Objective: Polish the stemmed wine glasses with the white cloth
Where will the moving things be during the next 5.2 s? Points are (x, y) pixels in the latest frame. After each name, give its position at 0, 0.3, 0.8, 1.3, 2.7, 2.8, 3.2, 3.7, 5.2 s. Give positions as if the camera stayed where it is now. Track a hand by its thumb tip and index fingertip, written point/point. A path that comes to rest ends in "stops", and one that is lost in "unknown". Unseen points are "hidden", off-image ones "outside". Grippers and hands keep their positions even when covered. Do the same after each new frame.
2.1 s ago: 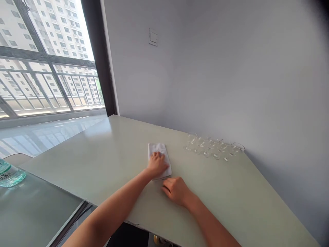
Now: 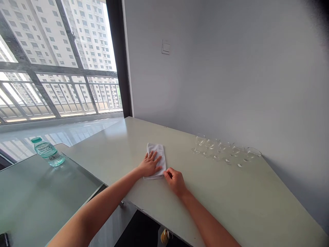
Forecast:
white cloth: (156, 160) (172, 175) (172, 179) (196, 181) (193, 184) (194, 185) (194, 195) (192, 195) (192, 192)
clear stemmed wine glass: (199, 143) (199, 143) (199, 143) (199, 143) (199, 143) (199, 143) (199, 143) (199, 143) (136, 128)
left hand: (161, 168)/(161, 157) (176, 189)/(179, 173) (162, 167)/(168, 166) (162, 168)/(167, 167) (163, 169)/(168, 168) (163, 169)/(168, 168) (171, 163)/(174, 160) (201, 149)/(198, 143) (138, 130)/(138, 130)
right hand: (165, 172)/(166, 179) (173, 169)/(173, 175) (166, 174)/(168, 166) (190, 178)/(188, 169) (189, 181)/(184, 177) (188, 182)/(184, 177) (188, 180)/(183, 180) (189, 176)/(185, 177) (189, 177)/(185, 178)

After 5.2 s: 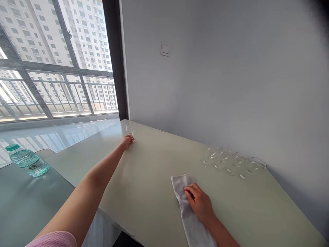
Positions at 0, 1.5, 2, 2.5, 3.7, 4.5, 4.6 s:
clear stemmed wine glass: (210, 156) (152, 147) (130, 141) stops
clear stemmed wine glass: (221, 159) (221, 159) (221, 159) (223, 163) (159, 163) (119, 144) (120, 144)
left hand: (133, 134)/(133, 135) (154, 149)/(154, 147) (132, 144)/(131, 141) (144, 162)/(144, 156) (166, 170)/(164, 168) (123, 146)/(122, 147) (123, 147)/(122, 147)
right hand: (188, 191)/(184, 192) (188, 189)/(184, 191) (188, 189)/(184, 191) (215, 170)/(216, 169) (165, 171)/(165, 158) (228, 174)/(231, 170) (228, 172)/(234, 169)

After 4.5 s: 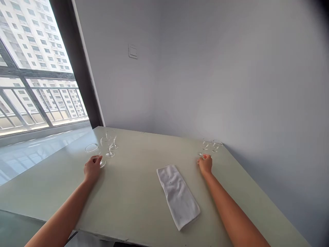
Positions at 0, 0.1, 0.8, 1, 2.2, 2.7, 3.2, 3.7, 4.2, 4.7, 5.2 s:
white cloth: (178, 196) (178, 196) (178, 196) (178, 196) (178, 196) (178, 196) (178, 196) (178, 196) (172, 195) (148, 165) (198, 154)
clear stemmed wine glass: (206, 150) (205, 149) (196, 151) (171, 157) hidden (107, 159) stops
clear stemmed wine glass: (216, 147) (216, 147) (216, 147) (216, 147) (216, 147) (214, 150) (156, 165) (92, 170) (94, 164) stops
left hand: (100, 157)/(99, 158) (101, 157)/(100, 158) (99, 159)/(95, 157) (135, 163)/(136, 160) unknown
right hand: (200, 158)/(202, 154) (200, 157)/(204, 153) (191, 151)/(192, 150) (168, 159)/(167, 155) (212, 160)/(219, 156) (207, 155)/(209, 153) (156, 173)/(156, 163) (178, 180)/(175, 175) (172, 209)/(165, 190) (141, 175)/(142, 162) (191, 156)/(193, 151)

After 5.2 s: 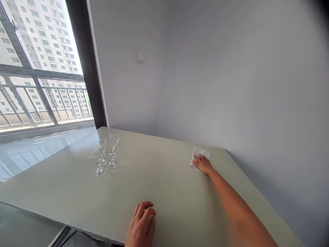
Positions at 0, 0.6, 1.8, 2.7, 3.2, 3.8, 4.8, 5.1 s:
white cloth: (200, 159) (246, 216) (162, 185) (185, 176) (160, 198) (165, 194) (168, 202) (165, 202)
clear stemmed wine glass: (111, 157) (111, 157) (110, 157) (154, 164) (153, 169) (159, 176) (157, 179) (155, 181)
left hand: (151, 217)/(155, 219) (151, 222)/(156, 222) (118, 164)/(108, 159) (158, 168)/(151, 155) (157, 173)/(158, 162) (163, 182)/(163, 166) (157, 186)/(160, 173) (156, 184)/(157, 176)
right hand: (193, 161)/(195, 156) (237, 228)/(236, 208) (156, 187)/(156, 180) (187, 168)/(185, 167) (160, 184)/(158, 174) (164, 190)/(162, 179) (166, 189)/(162, 184) (163, 189)/(161, 186)

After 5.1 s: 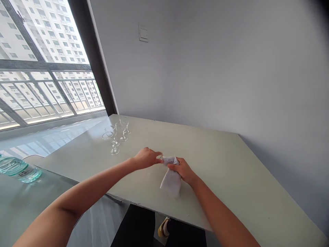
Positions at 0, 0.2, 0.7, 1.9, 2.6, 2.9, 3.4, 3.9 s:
white cloth: (171, 176) (172, 175) (181, 161) (169, 167) (167, 172) (169, 169) (168, 171) (179, 166)
clear stemmed wine glass: (161, 159) (165, 156) (154, 154) (179, 149) (166, 151) (164, 152) (165, 151) (160, 149)
left hand: (162, 162)/(163, 156) (164, 162)/(168, 151) (157, 156)/(157, 154) unknown
right hand: (169, 165)/(167, 163) (170, 162)/(166, 159) (179, 155)/(177, 149) (177, 154)/(172, 150) (170, 161)/(168, 162) (172, 163)/(171, 158) (172, 161)/(170, 159) (177, 160)/(178, 156)

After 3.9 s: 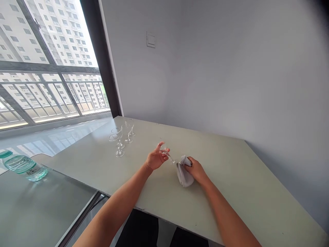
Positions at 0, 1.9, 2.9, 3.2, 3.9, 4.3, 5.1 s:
white cloth: (185, 172) (181, 175) (170, 165) (166, 171) (176, 185) (177, 174) (169, 179)
clear stemmed wine glass: (166, 153) (238, 151) stops
clear stemmed wine glass: (117, 145) (117, 142) (157, 153) (159, 155) (161, 171) (167, 158) (158, 166)
left hand: (162, 153)/(165, 144) (126, 144)/(117, 142) (162, 154)/(161, 146) (163, 156)/(165, 148) (167, 172)/(163, 173) (169, 162)/(169, 156) (158, 168)/(156, 169)
right hand: (183, 165)/(184, 160) (184, 159)/(184, 160) (173, 159)/(169, 155) (171, 163)/(166, 160) (172, 176)/(170, 175) (177, 162)/(172, 158) (166, 178)/(166, 180)

